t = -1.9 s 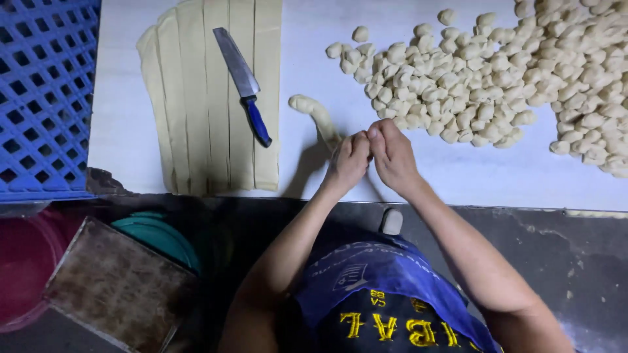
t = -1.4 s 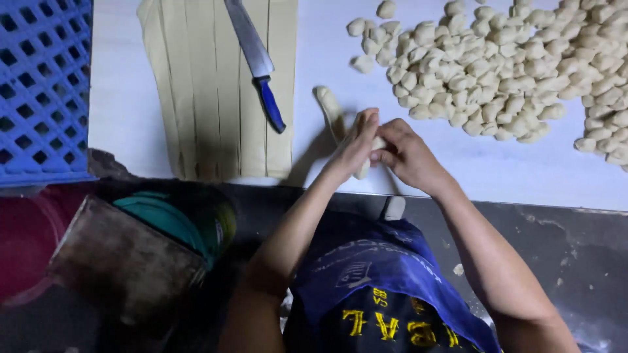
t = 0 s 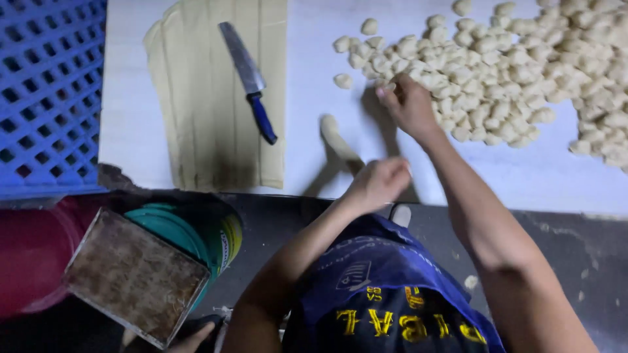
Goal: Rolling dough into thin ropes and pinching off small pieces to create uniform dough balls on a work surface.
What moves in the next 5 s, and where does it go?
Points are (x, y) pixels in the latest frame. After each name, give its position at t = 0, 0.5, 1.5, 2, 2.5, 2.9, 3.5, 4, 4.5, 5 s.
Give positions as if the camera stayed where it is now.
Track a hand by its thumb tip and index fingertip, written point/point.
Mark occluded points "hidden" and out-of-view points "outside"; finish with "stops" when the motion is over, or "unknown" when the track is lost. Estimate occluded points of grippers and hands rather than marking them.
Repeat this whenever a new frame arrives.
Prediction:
short dough rope: (345, 152) (342, 155) (347, 151) (362, 186) (347, 182) (363, 167) (369, 136) (374, 167) (359, 174) (383, 172)
left hand: (401, 172)/(393, 185) (387, 154)/(387, 153) (372, 147)/(372, 172) (369, 138)/(379, 158) (396, 177)/(398, 172) (365, 132)/(377, 152) (373, 122)/(377, 119) (383, 127)/(382, 154) (371, 122)/(377, 129) (400, 161)/(397, 180)
right hand: (384, 102)/(391, 95) (384, 143)/(381, 136) (379, 134)/(378, 144) (369, 169)/(369, 152) (377, 110)/(387, 108) (372, 152)/(372, 133) (385, 134)/(397, 99) (393, 121)/(388, 126) (368, 157)/(369, 134) (400, 117)/(404, 126)

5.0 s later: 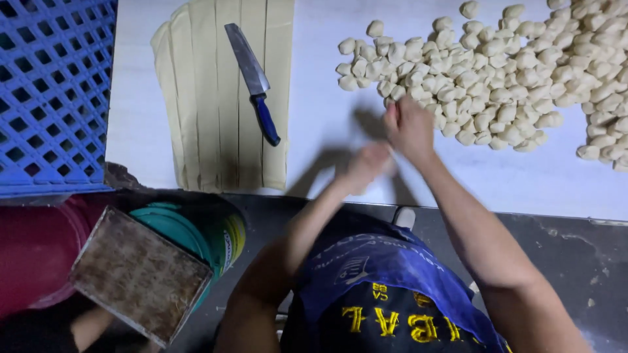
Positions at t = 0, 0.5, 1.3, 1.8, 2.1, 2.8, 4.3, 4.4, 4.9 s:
short dough rope: (378, 165) (365, 149) (365, 166) (366, 183) (389, 207) (369, 179) (344, 156) (352, 161) (331, 160)
left hand: (395, 153)/(392, 173) (356, 133)/(370, 149) (361, 137)/(370, 145) (362, 150)/(372, 176) (394, 175)/(397, 186) (365, 148)/(369, 173) (342, 143)/(351, 142) (341, 138)/(353, 141) (327, 145)/(339, 173)
right hand: (394, 107)/(399, 116) (364, 152)/(365, 134) (361, 178)/(364, 140) (371, 157)/(368, 156) (379, 132)/(389, 113) (376, 150)/(371, 156) (352, 173)/(359, 137) (344, 170)/(344, 147) (331, 143)/(330, 150)

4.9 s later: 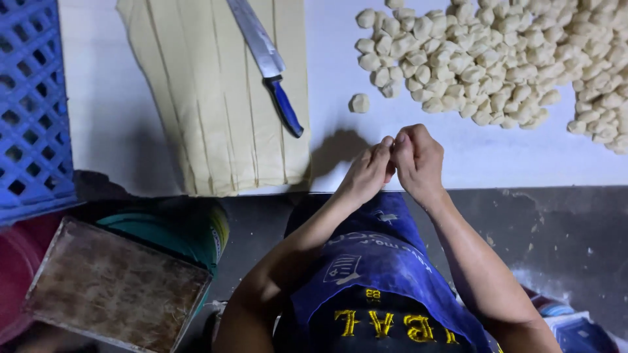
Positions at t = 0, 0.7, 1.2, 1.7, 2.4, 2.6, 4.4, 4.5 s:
blue-handled knife: (269, 67) (269, 67) (269, 67) (269, 67) (269, 67) (275, 57) (127, 123) (127, 123)
long dough strip / rope: (293, 82) (293, 82) (293, 82) (293, 82) (293, 82) (293, 82) (312, 84) (303, 78)
small dough ball: (359, 103) (359, 103) (359, 103) (373, 106) hidden hidden hidden hidden
left hand: (384, 139)/(394, 169) (418, 157)/(417, 179) (381, 144)/(367, 151) (384, 143)/(383, 144) (365, 149)/(362, 140) (341, 159)/(344, 151) outside outside
right hand: (400, 139)/(393, 146) (419, 112)/(418, 127) (386, 89)/(392, 71) (407, 99)/(403, 93) (285, 71)/(285, 53) (270, 99)/(270, 70) outside unknown

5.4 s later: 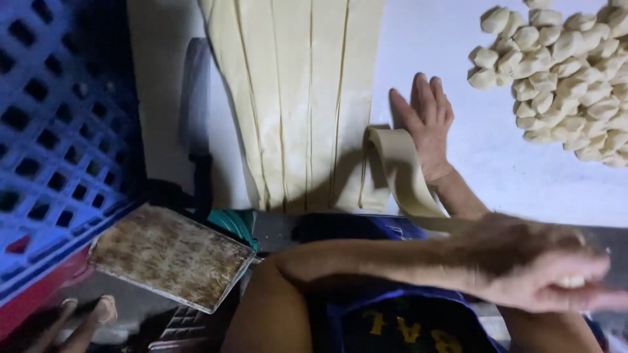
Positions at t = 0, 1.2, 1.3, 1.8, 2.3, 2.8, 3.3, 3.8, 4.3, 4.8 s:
long dough strip / rope: (407, 181) (516, 191) (509, 188) (514, 192) (515, 173) (488, 198) (477, 156) (490, 185) (432, 180) (366, 155)
left hand: (603, 309)/(575, 291) (473, 180)/(478, 152) (475, 142)/(481, 111) (449, 194)/(454, 165) unknown
right hand: (385, 128)/(397, 96) (453, 196)/(463, 166) (468, 165)/(472, 139) (448, 195)/(461, 169) (476, 117)/(481, 99) (462, 197)/(475, 175) (484, 175)/(499, 160) (550, 207)/(558, 183) (463, 212)/(475, 179) (472, 202)/(483, 174)

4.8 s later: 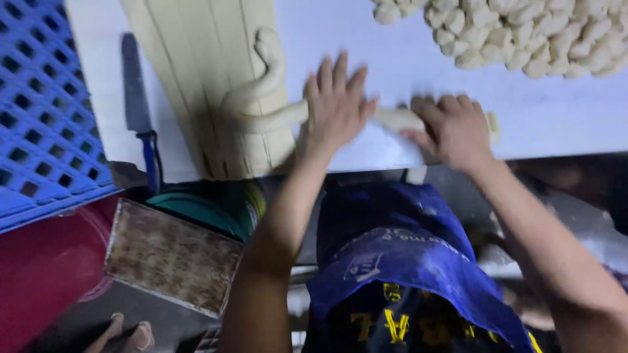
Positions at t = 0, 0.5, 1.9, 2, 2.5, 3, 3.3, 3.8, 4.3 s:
long dough strip / rope: (302, 113) (336, 96) (399, 109) (412, 104) (347, 105) (330, 117) (345, 118) (319, 118) (331, 113)
left hand: (378, 92)/(364, 59) (419, 77)/(421, 44) (475, 116)/(474, 87) (495, 123)/(497, 92) (481, 94)/(479, 65) (475, 123)/(471, 90) (447, 111)/(439, 73) (441, 95)/(432, 64) (430, 152)/(415, 136)
right hand: (404, 132)/(412, 103) (426, 97)/(425, 76) (490, 146)/(498, 106) (498, 155)/(504, 114) (482, 107)/(487, 81) (475, 119)/(478, 94) (482, 128)/(482, 103) (476, 103)/(477, 86) (478, 144)/(483, 121)

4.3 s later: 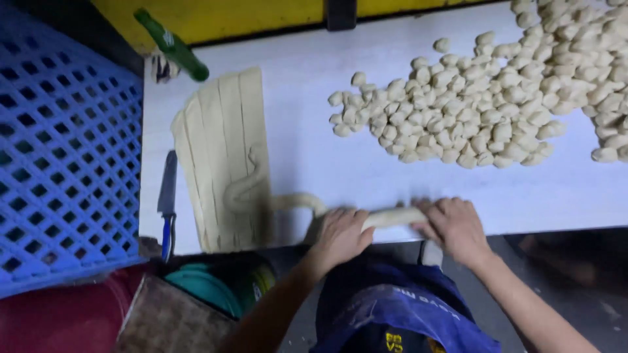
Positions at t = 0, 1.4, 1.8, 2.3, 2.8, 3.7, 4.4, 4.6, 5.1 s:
long dough strip / rope: (294, 201) (264, 212) (260, 212) (257, 202) (263, 214) (265, 206) (263, 208) (265, 209) (260, 203)
left hand: (375, 228)/(365, 216) (360, 204)/(374, 220) (349, 211)/(360, 232) (344, 202)/(350, 233) (318, 201)/(338, 212) (357, 207)/(368, 231) (355, 200)/(368, 225) (369, 219)/(375, 239) (350, 205)/(368, 221)
right hand: (415, 221)/(417, 202) (377, 219)/(371, 194) (356, 228)/(352, 202) (351, 205)/(352, 210) (395, 266)/(392, 259) (367, 204)/(367, 211) (358, 215)/(359, 197) (371, 192)/(375, 203) (356, 220)/(356, 206)

